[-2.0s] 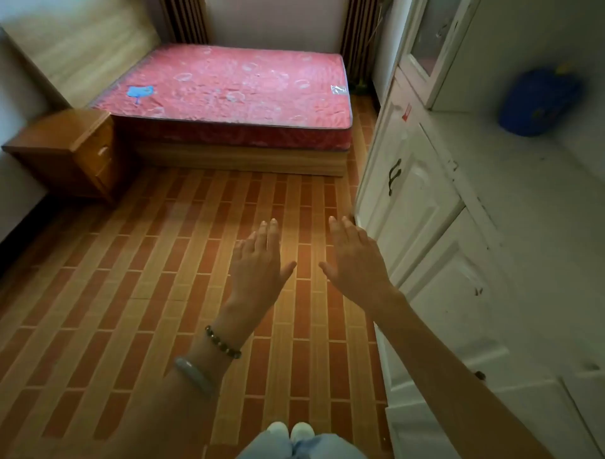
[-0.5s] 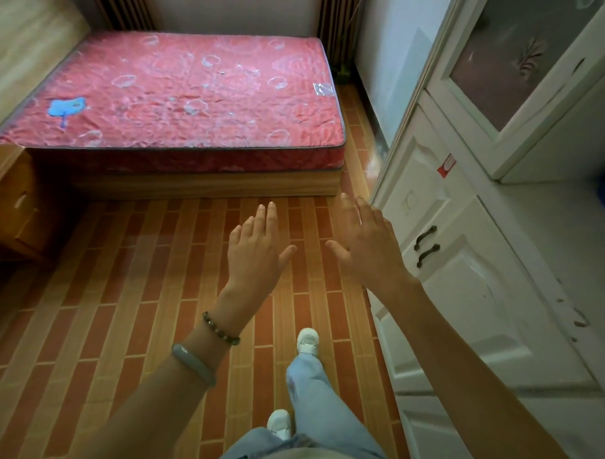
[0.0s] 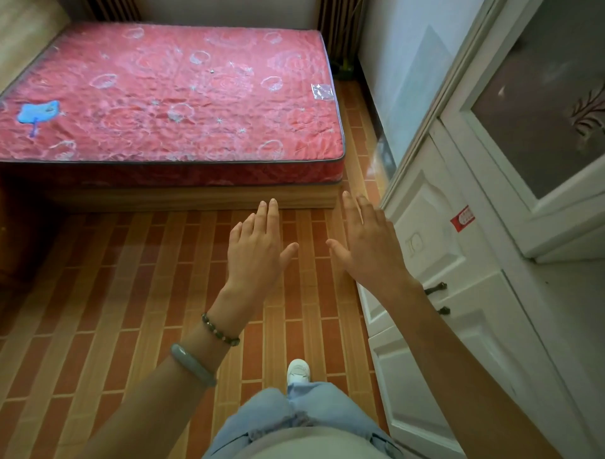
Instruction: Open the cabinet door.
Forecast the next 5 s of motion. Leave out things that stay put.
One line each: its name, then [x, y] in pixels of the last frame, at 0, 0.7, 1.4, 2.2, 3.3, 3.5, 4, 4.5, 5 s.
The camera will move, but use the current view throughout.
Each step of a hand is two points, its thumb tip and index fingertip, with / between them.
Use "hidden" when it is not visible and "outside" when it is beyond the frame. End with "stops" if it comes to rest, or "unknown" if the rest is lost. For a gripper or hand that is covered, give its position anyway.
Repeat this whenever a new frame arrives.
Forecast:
left hand: [297, 242]/[270, 199] [325, 175]/[316, 138] [350, 177]/[374, 139] [423, 187]/[466, 131] unknown
right hand: [326, 239]/[348, 190] [349, 183]/[376, 149] [362, 182]/[404, 168] [433, 184]/[514, 169] unknown

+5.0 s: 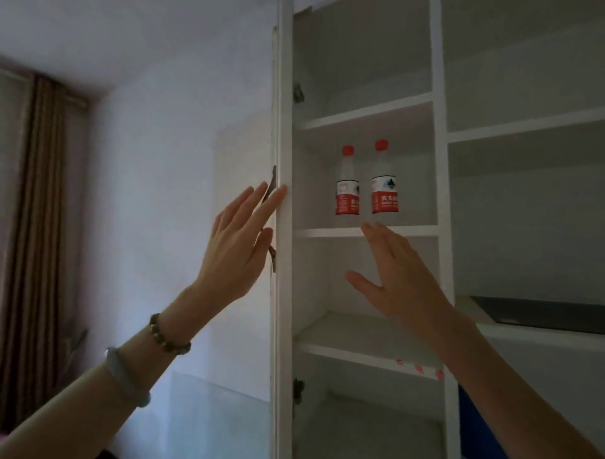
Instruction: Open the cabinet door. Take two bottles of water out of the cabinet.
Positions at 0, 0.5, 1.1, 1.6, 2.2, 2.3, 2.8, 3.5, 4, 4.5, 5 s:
white cabinet door with glass panel: [282, 218] [249, 221] [244, 221] stops
half-full water bottle with red cap: [348, 188] [348, 188] [348, 188] [348, 188] [348, 188] [348, 188] [349, 189] [353, 177] [333, 206] [246, 268] hidden
fuller water bottle with red cap: [384, 185] [384, 185] [384, 185] [384, 185] [384, 185] [384, 185] [384, 186] [387, 175] [384, 212] [313, 271] outside
left hand: [262, 228]/[277, 187] [185, 224]/[196, 178] [177, 227]/[164, 189] [271, 256]/[252, 217] [354, 218]/[328, 194] [356, 210]/[330, 189] [359, 198]/[347, 198] [363, 185]/[349, 183] [349, 221]/[323, 214] [267, 298]/[231, 285] unknown
right hand: [343, 271]/[362, 220] [260, 264]/[280, 213] [263, 262]/[280, 216] [298, 267]/[312, 223] [367, 227]/[380, 196] [367, 217]/[382, 186] [368, 199]/[391, 185] [371, 189]/[392, 176] [370, 233]/[384, 211] [295, 310]/[306, 267] unknown

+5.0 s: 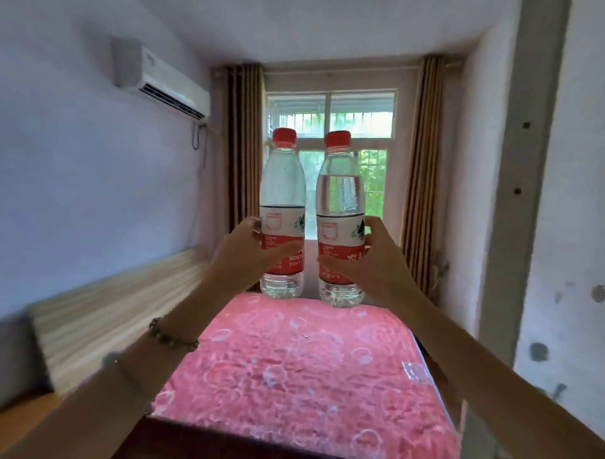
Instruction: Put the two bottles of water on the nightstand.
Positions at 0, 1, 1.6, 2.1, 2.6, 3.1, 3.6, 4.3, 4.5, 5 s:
half-full water bottle with red cap: [283, 216] [53, 256] [10, 279] outside outside outside outside outside stops
fuller water bottle with red cap: [340, 221] [106, 251] [60, 272] [20, 288] [8, 327] [13, 396] [20, 423] [13, 434] stops
left hand: [300, 243]/[277, 224] [74, 269]/[45, 257] [41, 282]/[13, 274] [2, 295]/outside outside outside [0, 423]/outside [1, 420]/outside outside outside
right hand: [318, 260]/[348, 223] [89, 278]/[111, 249] [58, 289]/[70, 264] [17, 296]/[28, 277] [8, 324]/[14, 310] [5, 394]/[12, 376] [10, 419]/[16, 401] [21, 411]/[18, 397] [30, 389]/[21, 380] [4, 320]/outside

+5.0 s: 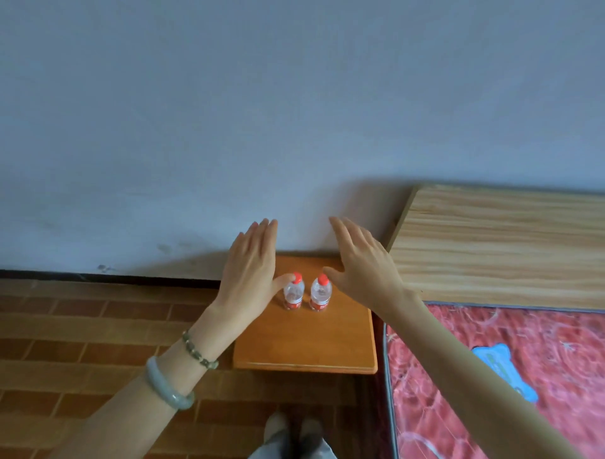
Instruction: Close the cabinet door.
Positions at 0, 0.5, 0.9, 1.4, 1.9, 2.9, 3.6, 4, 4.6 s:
left hand: [291, 277]/[270, 223] [184, 298]/[116, 244] outside unknown
right hand: [323, 266]/[332, 213] [209, 285]/[198, 208] outside unknown

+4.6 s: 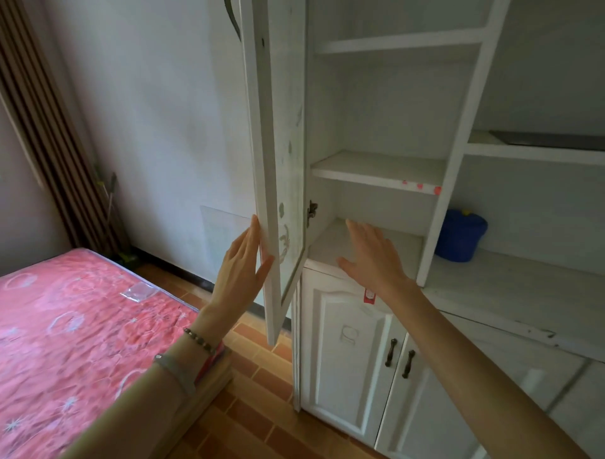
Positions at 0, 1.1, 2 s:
white cabinet door with glass panel: [282, 151] [374, 128] [372, 134]
left hand: [274, 257]/[254, 216] [438, 234]/[429, 199] [438, 231]/[434, 195]
right hand: [338, 255]/[350, 219] [474, 243]/[494, 212] [465, 238]/[482, 209]

